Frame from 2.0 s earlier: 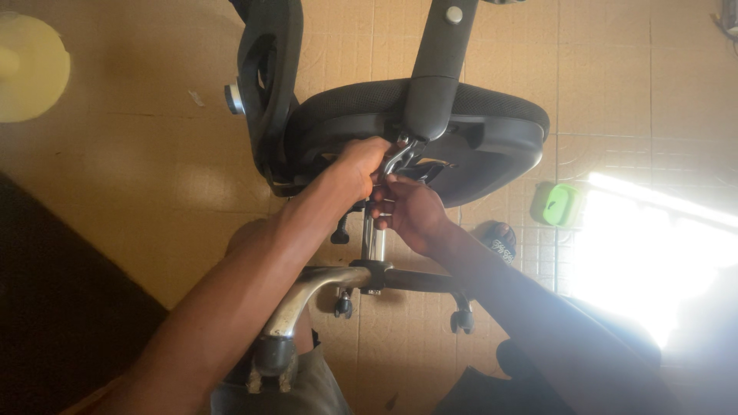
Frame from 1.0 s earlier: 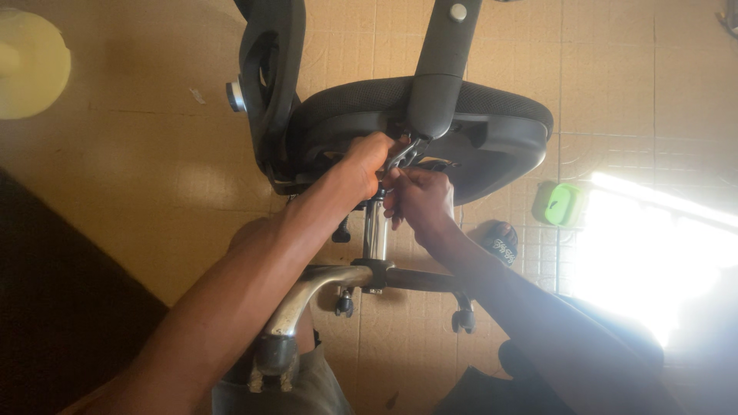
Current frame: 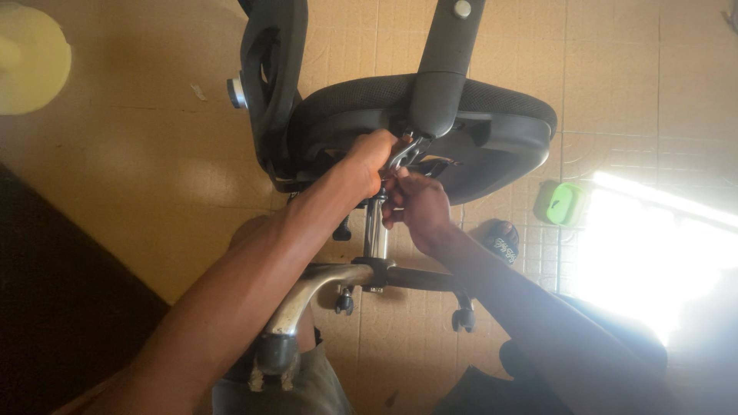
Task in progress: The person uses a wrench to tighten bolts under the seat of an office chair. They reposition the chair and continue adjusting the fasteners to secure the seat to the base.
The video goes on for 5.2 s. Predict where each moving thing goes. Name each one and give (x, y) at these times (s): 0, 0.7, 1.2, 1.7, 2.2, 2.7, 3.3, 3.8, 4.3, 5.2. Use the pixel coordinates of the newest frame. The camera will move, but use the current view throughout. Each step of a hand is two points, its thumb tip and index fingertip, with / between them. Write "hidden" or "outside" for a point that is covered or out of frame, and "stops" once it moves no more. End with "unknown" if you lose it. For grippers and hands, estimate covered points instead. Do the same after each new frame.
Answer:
silver L-shaped hex key: (395, 173) (399, 169) (398, 173) (398, 177) (406, 179) (416, 159) (414, 158) (412, 160) (413, 167) (411, 160)
left hand: (400, 139)/(405, 150) (400, 138)/(406, 145) (397, 142)/(407, 146) (393, 146)/(400, 155) (397, 148)/(403, 160) (399, 138)/(405, 148) (404, 135)/(408, 147) (404, 136)/(407, 149) (414, 137)/(406, 149) (400, 164)/(380, 178)
right hand: (402, 169)/(388, 186) (396, 168)/(395, 189) (388, 172)/(392, 170) (403, 190)/(395, 200) (409, 193)/(416, 214) (430, 169)/(421, 174) (413, 167)/(405, 167) (406, 167)/(404, 167) (415, 178)/(408, 189) (409, 171)/(415, 164)

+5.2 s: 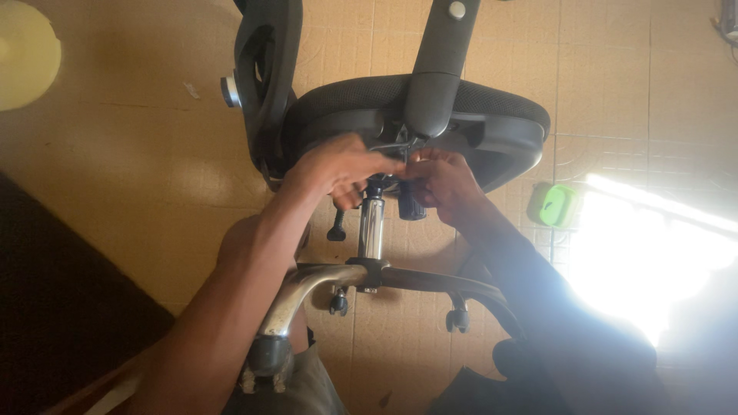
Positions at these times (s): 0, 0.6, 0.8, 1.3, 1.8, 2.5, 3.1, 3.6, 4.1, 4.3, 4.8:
silver L-shaped hex key: (407, 159) (405, 159) (403, 159) (400, 162) (400, 158) (395, 170) (406, 174) (410, 169) (415, 175) (408, 169) (412, 156)
black office chair with chrome base: (385, 127) (385, 127) (385, 127) (385, 127) (385, 127) (385, 127) (372, 132) (370, 128) (386, 125) (387, 117) (387, 117)
left hand: (397, 164)/(376, 177) (400, 162)/(406, 174) (401, 163)/(405, 173) (394, 164)/(396, 176) (393, 161)/(403, 175) (402, 155)/(410, 168) (401, 163)/(415, 173) (401, 159)/(415, 172) (409, 168)/(422, 186) (397, 171)/(406, 184) (406, 165)/(413, 175)
right hand: (405, 171)/(411, 163) (401, 171)/(409, 157) (417, 160)/(407, 162) (411, 160)/(402, 179) (401, 161)/(397, 180) (399, 181)/(402, 170) (475, 317)/(469, 270) (477, 317)/(473, 270) (438, 243)/(436, 238) (434, 215)/(436, 218) (406, 185)/(405, 184)

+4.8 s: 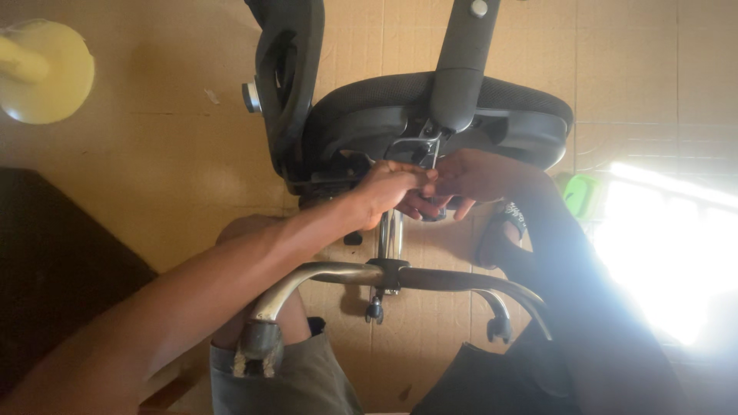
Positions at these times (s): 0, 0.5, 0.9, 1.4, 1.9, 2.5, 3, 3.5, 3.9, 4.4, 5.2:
left hand: (430, 172)/(436, 182) (438, 194)/(434, 203) (419, 133)/(409, 134) (414, 143)/(419, 127) (409, 142)/(419, 137) (413, 175)/(413, 148) (412, 173)/(404, 143) (404, 161)/(402, 154) (407, 166)/(399, 156) (409, 160)/(409, 148) (409, 162)/(408, 149)
right hand: (430, 192)/(429, 190) (448, 160)/(439, 170) (451, 159)/(436, 169) (443, 172)/(434, 172) (435, 168)/(429, 173) (432, 168)/(425, 175) (426, 180)/(415, 181) (427, 177)/(407, 176) (434, 177)/(420, 180) (437, 180)/(429, 183) (426, 183)/(432, 189)

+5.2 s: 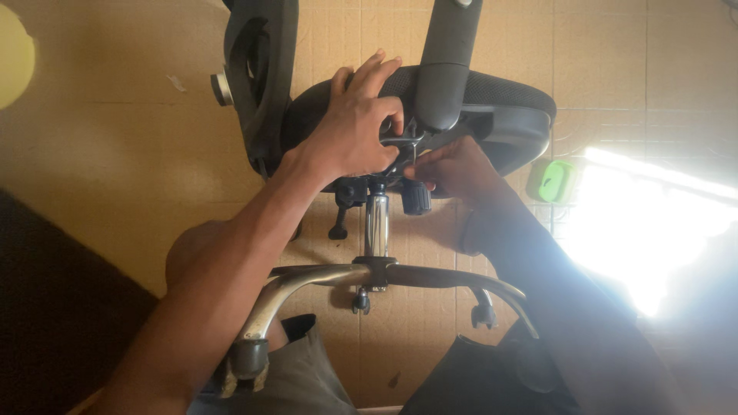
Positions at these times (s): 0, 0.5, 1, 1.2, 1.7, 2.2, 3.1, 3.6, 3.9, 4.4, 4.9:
left hand: (391, 151)/(388, 138) (403, 106)/(394, 78) (404, 107)/(399, 96) (404, 109)/(399, 97) (407, 121)/(397, 108) (404, 115)/(395, 107) (415, 172)/(423, 159) (416, 138)/(421, 140) (389, 102)/(400, 108) (399, 117)/(405, 123) (396, 116)/(403, 123)
right hand: (409, 173)/(415, 180) (408, 159)/(412, 173) (420, 160)/(403, 165) (414, 160)/(404, 166) (409, 170)/(423, 159) (414, 165)/(406, 168) (423, 162)/(407, 167) (409, 173)/(424, 170) (408, 176)/(407, 173) (410, 165)/(405, 168) (427, 162)/(408, 166)

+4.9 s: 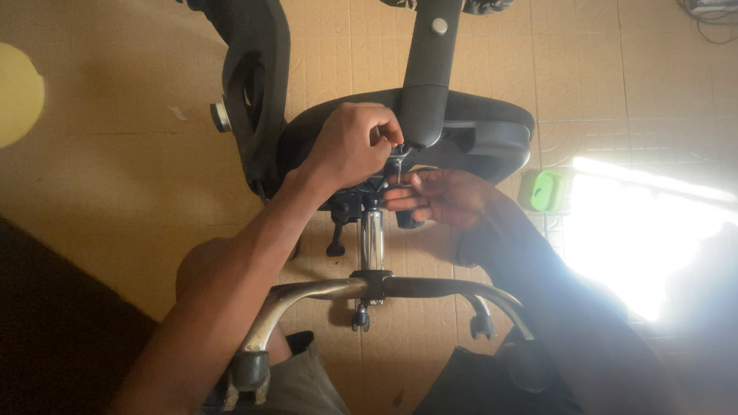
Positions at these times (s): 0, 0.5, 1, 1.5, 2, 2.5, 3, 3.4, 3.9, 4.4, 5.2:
silver L-shaped hex key: (399, 176) (415, 179) (410, 177) (409, 177) (407, 177) (407, 175) (420, 170) (415, 172) (412, 173) (408, 168) (414, 187)
left hand: (386, 137)/(393, 143) (389, 141)/(396, 144) (388, 138)/(397, 143) (390, 142)/(396, 146) (390, 142)/(397, 146) (386, 141)/(395, 145) (389, 149)/(394, 151) (388, 155)/(396, 145) (384, 161)/(394, 155) (370, 188)/(363, 197) (412, 190)/(421, 202)
right hand: (419, 179)/(401, 184) (408, 189)/(417, 181) (406, 192)/(405, 188) (417, 177)/(401, 184) (396, 190)/(398, 191) (402, 192)/(399, 188) (441, 175)/(428, 181) (427, 181)/(415, 184) (410, 184)/(411, 187) (416, 183)/(411, 179) (416, 182)/(403, 179)

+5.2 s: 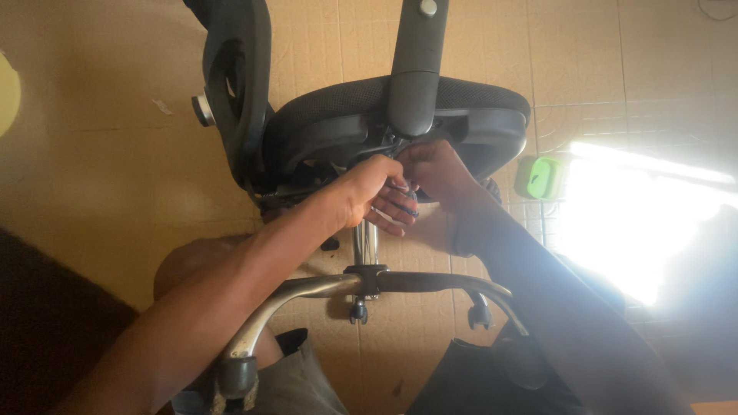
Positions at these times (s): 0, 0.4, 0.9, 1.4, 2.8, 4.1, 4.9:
silver L-shaped hex key: (404, 176) (401, 174) (394, 166) (396, 160) (390, 167) (390, 163) (394, 170)
left hand: (401, 179)/(412, 192) (400, 177)/(417, 189) (403, 175)/(413, 195) (405, 167)/(394, 186) (392, 161)/(404, 179) (387, 159)/(399, 169) (398, 155)/(406, 169)
right hand: (406, 171)/(392, 169) (401, 165)/(402, 171) (410, 181)/(415, 194) (402, 172)/(416, 183) (383, 187)/(399, 176) (401, 170)/(394, 182) (397, 189)/(393, 178)

